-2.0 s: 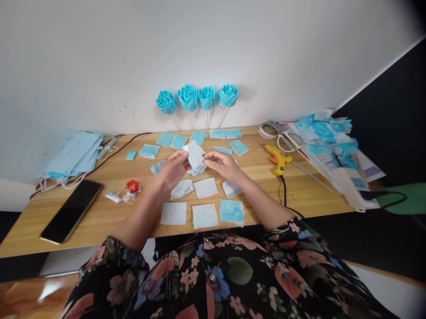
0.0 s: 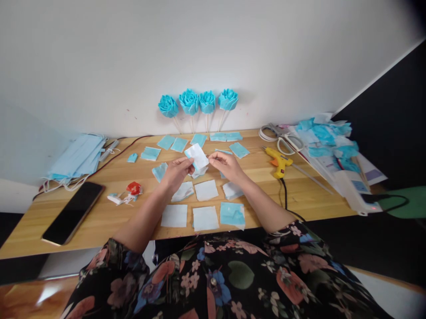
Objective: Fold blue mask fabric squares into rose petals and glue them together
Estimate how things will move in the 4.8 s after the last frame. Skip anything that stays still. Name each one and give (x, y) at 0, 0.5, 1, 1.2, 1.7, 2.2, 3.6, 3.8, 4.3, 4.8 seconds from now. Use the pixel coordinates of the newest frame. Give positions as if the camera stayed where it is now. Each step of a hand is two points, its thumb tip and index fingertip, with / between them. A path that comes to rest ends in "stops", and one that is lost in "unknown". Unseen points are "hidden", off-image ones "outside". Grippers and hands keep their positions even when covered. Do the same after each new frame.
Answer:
right hand: (209, 160)/(209, 163) (215, 153)/(212, 145) (217, 151)/(212, 146) (218, 150)/(213, 146) (203, 168)/(199, 168) (202, 167)/(199, 170) (208, 161)/(209, 161) (208, 161)/(208, 160) (207, 161)/(208, 160) (211, 154)/(203, 149)

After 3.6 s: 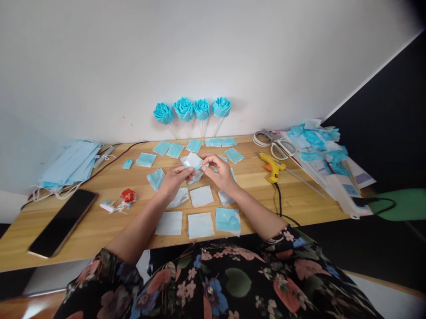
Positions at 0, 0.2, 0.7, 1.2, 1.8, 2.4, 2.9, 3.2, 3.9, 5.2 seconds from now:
left hand: (194, 168)/(194, 176) (194, 168)/(194, 176) (196, 170)/(192, 176) (191, 165)/(188, 173) (193, 167)/(190, 174) (197, 168)/(192, 175) (194, 168)/(190, 175) (194, 168)/(189, 176) (199, 174)/(197, 171) (195, 168)/(193, 167)
right hand: (202, 167)/(203, 166) (203, 167)/(203, 166) (202, 167)/(203, 166) (205, 160)/(198, 155) (199, 168)/(199, 169) (200, 168)/(202, 172) (197, 171)/(200, 175) (197, 172)/(196, 174) (200, 173)/(193, 160) (202, 170)/(197, 155)

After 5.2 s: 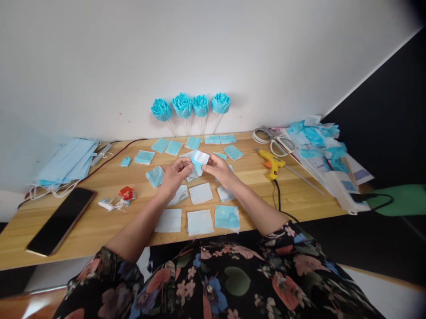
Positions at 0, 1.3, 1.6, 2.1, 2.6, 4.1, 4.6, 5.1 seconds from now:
blue and white mask fabric square: (199, 160) (201, 172) (197, 173) (196, 172) (196, 172) (193, 157) stops
left hand: (194, 165)/(192, 164) (198, 170)/(194, 178) (195, 168)/(192, 176) (192, 167)/(192, 173) (190, 165)/(189, 175) (189, 160)/(188, 168) (189, 163)/(186, 167) (187, 161)/(184, 168)
right hand: (201, 167)/(195, 153) (203, 162)/(203, 164) (201, 164)/(200, 166) (201, 166)/(197, 168) (201, 166)/(197, 168) (198, 169)/(203, 171) (199, 169)/(198, 165) (209, 156)/(207, 155)

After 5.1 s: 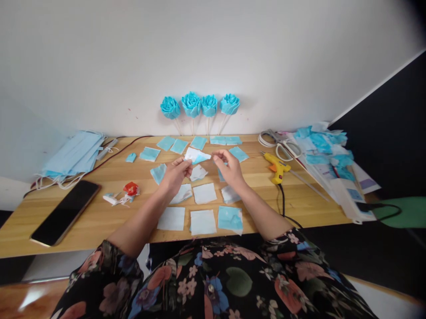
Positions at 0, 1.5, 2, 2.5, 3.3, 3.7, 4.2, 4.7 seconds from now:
blue and white mask fabric square: (197, 157) (199, 162) (199, 164) (196, 165) (197, 166) (198, 166) (205, 164) (205, 162)
left hand: (194, 160)/(190, 167) (197, 163)/(196, 172) (200, 164)/(197, 173) (197, 164)/(193, 171) (195, 163)/(191, 169) (199, 165)/(194, 172) (202, 166)/(199, 172) (205, 168)/(200, 176)
right hand: (215, 156)/(213, 155) (208, 163)/(205, 162) (207, 163)/(203, 165) (206, 165)/(201, 169) (211, 161)/(208, 155) (207, 164)/(203, 153) (211, 159)/(211, 164) (213, 159)/(210, 162)

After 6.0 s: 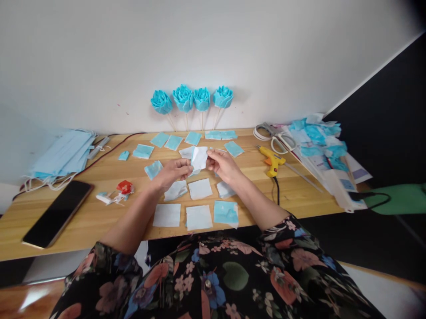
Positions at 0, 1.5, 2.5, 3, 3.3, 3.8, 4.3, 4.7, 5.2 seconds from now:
blue and white mask fabric square: (199, 158) (193, 151) (194, 154) (197, 158) (199, 162) (201, 163) (191, 150) (195, 150) (195, 148)
left hand: (196, 169)/(189, 173) (185, 152)/(190, 158) (194, 167)/(193, 161) (194, 170)/(196, 159) (196, 174)/(199, 166) (196, 177)/(201, 167) (190, 163)/(191, 153) (191, 162)/(191, 151) (195, 164)/(194, 163)
right hand: (206, 152)/(208, 157) (202, 157)/(201, 161) (203, 158)/(202, 162) (205, 151)/(201, 158) (207, 152)/(202, 146) (208, 154)/(202, 143) (203, 156)/(197, 158) (202, 157)/(200, 162) (202, 156)/(200, 162)

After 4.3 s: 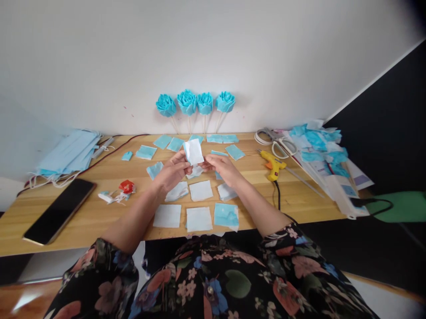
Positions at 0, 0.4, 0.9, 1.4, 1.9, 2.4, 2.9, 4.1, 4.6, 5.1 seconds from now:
left hand: (193, 164)/(193, 155) (193, 163)/(193, 153) (197, 166)/(196, 165) (194, 163)/(196, 164) (196, 163)/(195, 163) (195, 163)/(194, 163) (196, 164)/(195, 163) (194, 163)/(194, 163) (187, 153)/(192, 159) (189, 158)/(190, 165)
right hand: (205, 158)/(199, 160) (204, 159)/(202, 164) (204, 158)/(202, 164) (203, 159)/(200, 165) (203, 161)/(200, 166) (202, 160)/(200, 165) (202, 161)/(199, 166) (204, 159)/(203, 164) (202, 160)/(201, 166) (200, 163)/(200, 169)

